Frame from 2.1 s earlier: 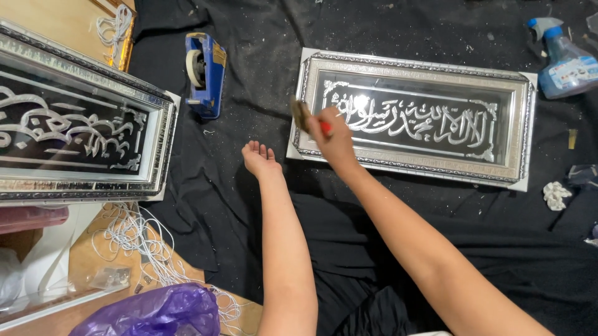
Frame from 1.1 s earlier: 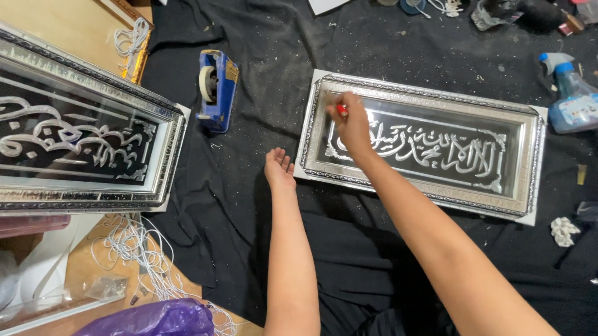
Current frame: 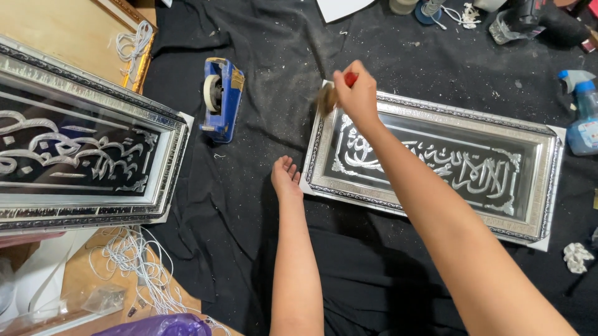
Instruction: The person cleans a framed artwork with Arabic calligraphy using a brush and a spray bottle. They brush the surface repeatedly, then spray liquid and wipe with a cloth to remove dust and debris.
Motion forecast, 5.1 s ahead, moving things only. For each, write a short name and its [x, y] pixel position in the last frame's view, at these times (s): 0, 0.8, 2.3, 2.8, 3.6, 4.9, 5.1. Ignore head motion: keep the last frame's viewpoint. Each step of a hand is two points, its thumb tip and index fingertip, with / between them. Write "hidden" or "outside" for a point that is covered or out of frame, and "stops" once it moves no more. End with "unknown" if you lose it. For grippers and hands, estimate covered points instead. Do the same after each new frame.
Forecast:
red-handled paintbrush: [335, 91] [343, 102] [362, 74] [381, 71] [330, 73] [307, 163] [303, 181]
left hand: [280, 161]/[287, 156] [278, 153]/[282, 153] [278, 154]/[284, 150] [280, 154]/[285, 150] [279, 153]/[283, 151] [258, 173]/[262, 170] [258, 175]/[262, 170]
right hand: [337, 73]/[347, 84] [340, 98]/[348, 99] [365, 73]/[369, 71] [375, 60]/[381, 64] [325, 79]/[332, 74] [301, 165]/[308, 163] [298, 178]/[306, 178]

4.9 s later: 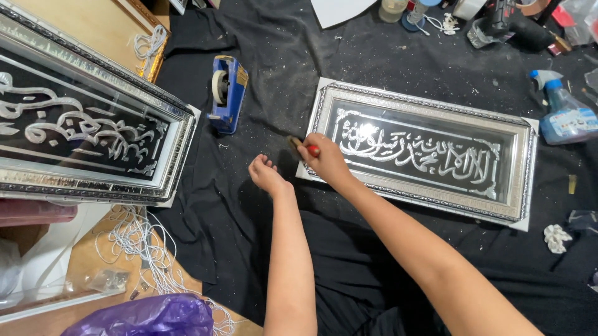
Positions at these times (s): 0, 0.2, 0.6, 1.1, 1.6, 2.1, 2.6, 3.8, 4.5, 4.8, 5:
red-handled paintbrush: [304, 147] [299, 162] [359, 180] [356, 187] [527, 228] [540, 235] [548, 234] [475, 223] [547, 240] [546, 237] [556, 234]
left hand: [258, 159]/[261, 157] [258, 160]/[262, 157] [264, 160]/[268, 157] [328, 163]/[332, 164] [334, 171]/[334, 170] [332, 176]/[333, 174] [326, 172]/[326, 169] [300, 172]/[299, 171] stops
right hand: [298, 149]/[304, 147] [295, 160]/[302, 160] [359, 173]/[366, 174] [353, 187]/[359, 185] [527, 226]/[536, 226] [542, 233]/[548, 234] [554, 237]/[559, 237] [482, 228]/[484, 223] [557, 242]/[558, 241] [554, 239]/[560, 239] [566, 236]/[569, 236]

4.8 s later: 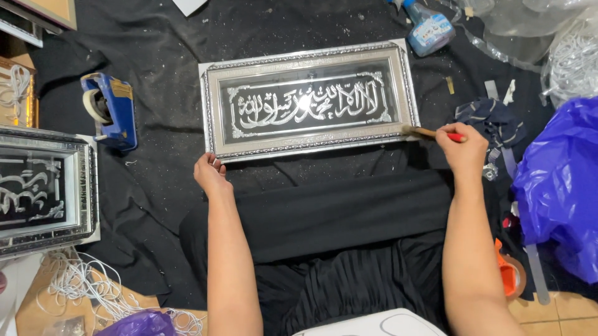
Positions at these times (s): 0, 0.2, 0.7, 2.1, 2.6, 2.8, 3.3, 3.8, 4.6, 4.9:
red-handled paintbrush: [431, 133] [439, 128] [441, 123] [266, 130] [390, 113] [457, 91] [448, 108] [457, 103] [457, 111] [457, 119]
silver-framed Arabic calligraphy artwork: [308, 102] [308, 102] [308, 102] [308, 102] [308, 102] [308, 102] [308, 102] [308, 100] [302, 103] [298, 110]
left hand: [206, 156]/[208, 155] [206, 155]/[207, 155] [206, 154]/[208, 154] [197, 153]/[198, 154] [198, 153]/[199, 154] [199, 154]/[201, 154] [309, 152]/[307, 161] [288, 147]/[298, 152] [281, 142]/[292, 151] [277, 152]/[282, 162]
right hand: [437, 132]/[441, 130] [446, 127]/[448, 126] [454, 117]/[454, 119] [266, 123]/[268, 120] [401, 104]/[405, 103] [457, 95]/[461, 94] [473, 103]/[475, 104] [484, 106]/[479, 116] [496, 109]/[484, 119] [509, 104]/[487, 116]

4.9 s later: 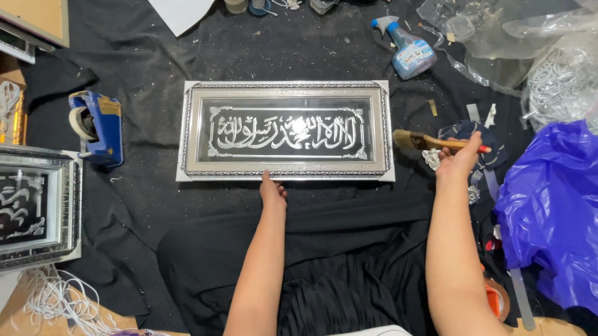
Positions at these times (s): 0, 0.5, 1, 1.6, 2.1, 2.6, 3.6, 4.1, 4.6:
red-handled paintbrush: [436, 143] [425, 146] [406, 116] [414, 60] [404, 62] [412, 62] [368, 69] [276, 59] [334, 70]
left hand: [266, 170]/[272, 179] [227, 151]/[222, 156] [204, 168]/[201, 171] [181, 167]/[164, 159] [174, 167]/[172, 165] [165, 164]/[167, 163] [168, 159]/[173, 157] [170, 158]/[176, 156] [172, 156]/[178, 154]
right hand: [483, 131]/[464, 141] [450, 118]/[442, 131] [414, 85]/[419, 98] [429, 44]/[431, 53] [408, 44]/[414, 53] [412, 56]/[421, 59] [364, 58]/[373, 60] [271, 44]/[280, 48] [330, 57]/[335, 59]

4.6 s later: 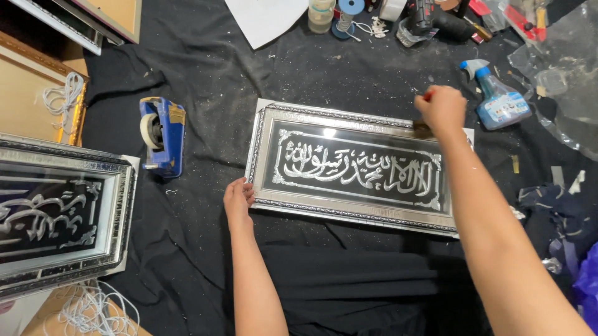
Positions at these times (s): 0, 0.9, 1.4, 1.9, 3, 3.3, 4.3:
red-handled paintbrush: [423, 114] [283, 82] [262, 77] [263, 80] [304, 89] [298, 89] [483, 129]
left hand: [241, 182]/[244, 179] [226, 185]/[230, 179] [226, 186]/[228, 179] [226, 186]/[229, 180] [229, 187]/[231, 181] [229, 187]/[230, 182] [305, 189]/[304, 185]
right hand: [421, 100]/[427, 103] [282, 59]/[291, 74] [260, 60]/[268, 72] [259, 65]/[273, 77] [292, 81]/[302, 84] [297, 69]/[308, 79] [493, 116]/[502, 127]

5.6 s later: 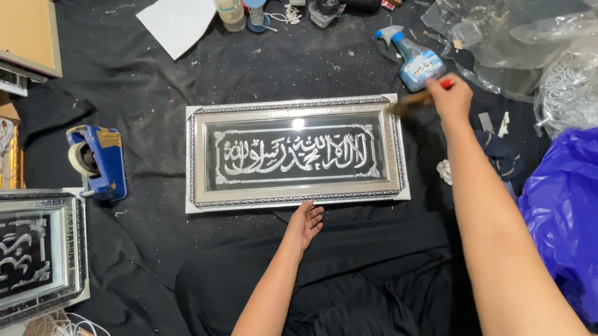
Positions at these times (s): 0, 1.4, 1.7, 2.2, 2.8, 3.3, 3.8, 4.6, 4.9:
red-handled paintbrush: [420, 98] [418, 168] [395, 157] [383, 164] [212, 184] [308, 162] [353, 167] [230, 179] [234, 164]
left hand: [313, 202]/[315, 207] [322, 196]/[334, 206] [298, 194]/[305, 194] [200, 206]/[205, 203] [190, 203]/[194, 200] [192, 201]/[196, 198] [192, 202]/[197, 198] [184, 206]/[187, 204] [190, 201]/[192, 200]
right hand: [428, 83]/[434, 88] [413, 163]/[423, 162] [387, 158]/[400, 153] [378, 155]/[395, 160] [198, 181]/[216, 184] [308, 157]/[314, 150] [353, 159]/[354, 158] [225, 179]/[229, 177] [235, 165]/[236, 166]

